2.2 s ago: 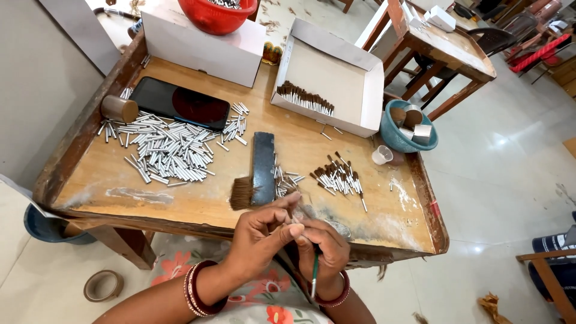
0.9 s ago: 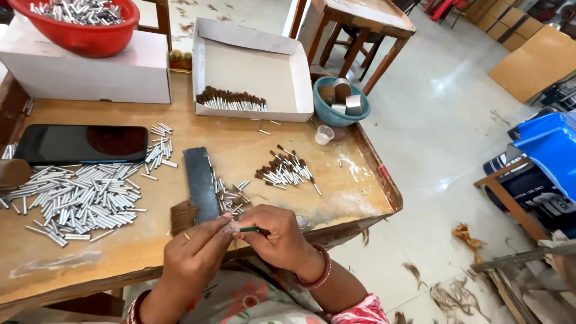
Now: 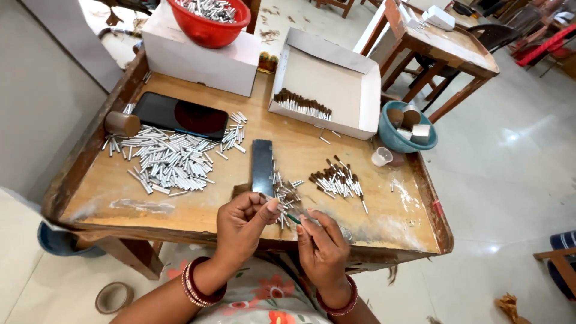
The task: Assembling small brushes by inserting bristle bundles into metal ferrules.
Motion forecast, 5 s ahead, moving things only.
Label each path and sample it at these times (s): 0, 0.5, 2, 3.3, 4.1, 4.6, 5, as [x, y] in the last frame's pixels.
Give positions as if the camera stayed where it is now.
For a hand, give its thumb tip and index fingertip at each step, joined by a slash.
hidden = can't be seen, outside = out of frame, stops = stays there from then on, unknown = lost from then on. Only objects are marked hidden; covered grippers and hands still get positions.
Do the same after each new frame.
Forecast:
thin green-handled pushing tool: [292, 218] [320, 249] [297, 176] [291, 215] [327, 256] [324, 236] [295, 185]
metal ferrule with bristles: [271, 202] [291, 230] hidden hidden hidden hidden hidden
metal ferrule with bristles: hidden hidden hidden [269, 201] [294, 233] [297, 223] hidden
left hand: [273, 204]/[273, 208] [279, 227]/[282, 224] [244, 175]/[245, 169] [269, 202]/[270, 204] [283, 222]/[288, 225] [285, 219]/[280, 206] [258, 198]/[251, 184]
right hand: [301, 225]/[305, 218] [301, 237]/[303, 233] [301, 185]/[302, 181] [300, 223]/[303, 214] [300, 241]/[302, 234] [309, 222]/[311, 214] [301, 195]/[304, 190]

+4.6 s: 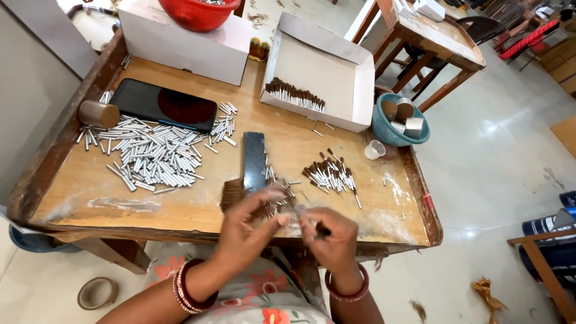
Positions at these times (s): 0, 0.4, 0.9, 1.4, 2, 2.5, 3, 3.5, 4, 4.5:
thin green-handled pushing tool: [320, 231] [290, 178] [305, 228] [295, 219] [302, 221] [328, 250] [304, 205] [287, 174] [306, 224] [291, 213]
metal ferrule with bristles: hidden hidden [288, 223] [269, 200] [266, 196] [291, 227] [293, 225] hidden hidden hidden
metal ferrule with bristles: hidden hidden hidden hidden hidden hidden hidden hidden [290, 207] [264, 194]
left hand: [281, 215]/[276, 201] [253, 193]/[246, 178] [281, 231]/[284, 221] [262, 198]/[264, 194] [266, 199]/[265, 202] [281, 219]/[285, 222] [294, 233]/[287, 236] [252, 183]/[244, 168] [282, 210]/[285, 207] [259, 192]/[262, 191]
right hand: [305, 217]/[307, 209] [296, 189]/[299, 184] [291, 229]/[297, 223] [300, 224]/[300, 209] [298, 220]/[304, 212] [298, 235]/[300, 228] [298, 242]/[299, 237] [294, 182]/[295, 179] [288, 214]/[306, 198] [300, 220]/[303, 211]

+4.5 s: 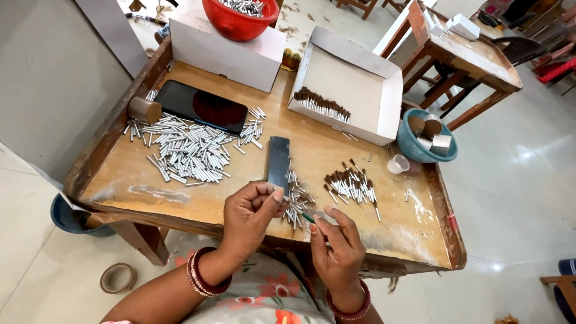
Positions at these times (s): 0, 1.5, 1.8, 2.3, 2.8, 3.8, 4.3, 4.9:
thin green-handled pushing tool: [307, 217] hidden [332, 186] [315, 179] [318, 211] [342, 251] [335, 268] [330, 189]
metal ferrule with bristles: [282, 197] [313, 225] hidden hidden hidden hidden hidden hidden
metal ferrule with bristles: hidden hidden hidden hidden [303, 199] [314, 229] [311, 225] hidden
left hand: [277, 195]/[280, 194] [309, 230]/[309, 233] [267, 179]/[264, 165] [272, 184]/[271, 176] [300, 194]/[301, 191] [309, 226]/[307, 226] [311, 232]/[308, 235] [268, 181]/[266, 172]
right hand: [316, 225]/[319, 217] [315, 239]/[317, 233] [329, 190]/[333, 185] [314, 191]/[318, 189] [304, 210]/[328, 184] [316, 234]/[320, 228] [316, 238]/[321, 234] [330, 194]/[331, 190]

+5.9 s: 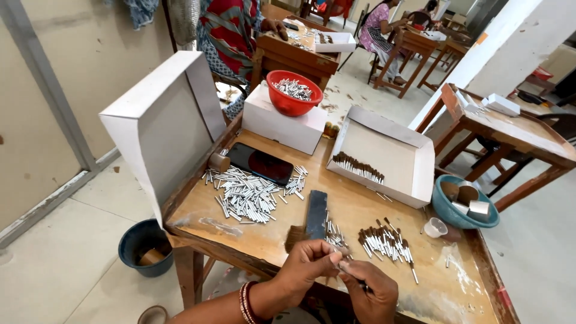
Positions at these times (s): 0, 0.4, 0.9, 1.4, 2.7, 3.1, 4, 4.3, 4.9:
thin green-handled pushing tool: [362, 284] [356, 278] [348, 270] [358, 288] [384, 250] [349, 235] [356, 244] [351, 243] [379, 251]
metal ferrule with bristles: [341, 265] [334, 248] [327, 248] [330, 253] hidden hidden hidden hidden hidden
left hand: [338, 255]/[340, 261] [330, 250]/[334, 251] [322, 247]/[324, 247] [330, 259]/[330, 260] [320, 233]/[316, 221] [316, 230]/[314, 223] [320, 234]/[318, 229] [322, 236]/[320, 231] [344, 244]/[342, 239]
right hand: [343, 273]/[348, 267] [355, 275]/[359, 258] [356, 277]/[359, 268] [348, 283]/[355, 273] [378, 253]/[380, 250] [354, 245]/[355, 241] [358, 249]/[358, 247] [356, 251]/[358, 248] [357, 250]/[371, 237]

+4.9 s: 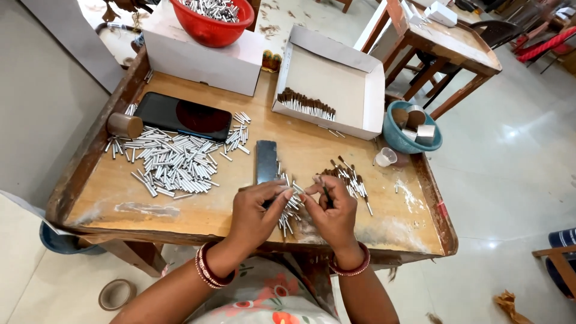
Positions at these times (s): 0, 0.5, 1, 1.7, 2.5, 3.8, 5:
thin green-handled pushing tool: [326, 192] [303, 213] [313, 221] [328, 271] [312, 201] [316, 229] [334, 205]
metal ferrule with bristles: [297, 189] [281, 195] [277, 192] [304, 224] hidden hidden hidden
left hand: [289, 194]/[287, 188] [275, 193]/[276, 193] [280, 203]/[275, 210] [301, 230]/[299, 232] [257, 191]/[253, 181] [278, 208]/[275, 213] [260, 192]/[255, 179]
right hand: [304, 196]/[317, 179] [309, 218]/[313, 209] [307, 222]/[313, 213] [305, 237]/[311, 233] [316, 207]/[318, 204] [304, 226]/[313, 216] [323, 206]/[326, 199]

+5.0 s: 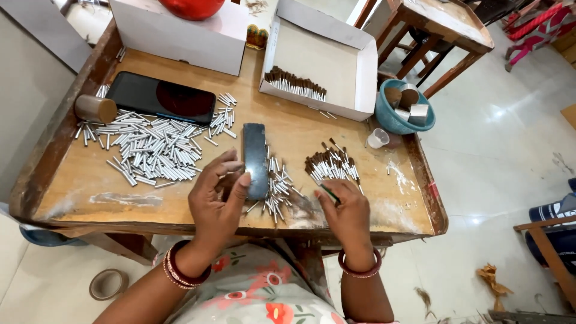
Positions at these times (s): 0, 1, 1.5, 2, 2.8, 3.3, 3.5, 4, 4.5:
thin green-handled pushing tool: [328, 192] [293, 205] [307, 220] [322, 236] [292, 175] [311, 206] [310, 205] [289, 204] [319, 236]
metal ferrule with bristles: hidden [272, 192] [287, 209] [292, 220] hidden hidden hidden hidden hidden
metal ferrule with bristles: hidden hidden hidden hidden hidden [287, 200] [286, 196] [265, 188] [285, 213]
left hand: [250, 180]/[245, 167] [266, 190]/[269, 191] [282, 207]/[284, 207] [281, 214]/[286, 212] [249, 180]/[247, 173] [276, 203]/[276, 193] [277, 205]/[278, 197] [264, 192]/[266, 191] [283, 218]/[284, 214]
right hand: [317, 193]/[319, 186] [300, 211]/[303, 200] [296, 218]/[300, 211] [300, 230]/[302, 223] [296, 179]/[295, 174] [290, 203]/[295, 194] [291, 213]/[296, 195] [296, 210]/[299, 202] [295, 226]/[298, 216]

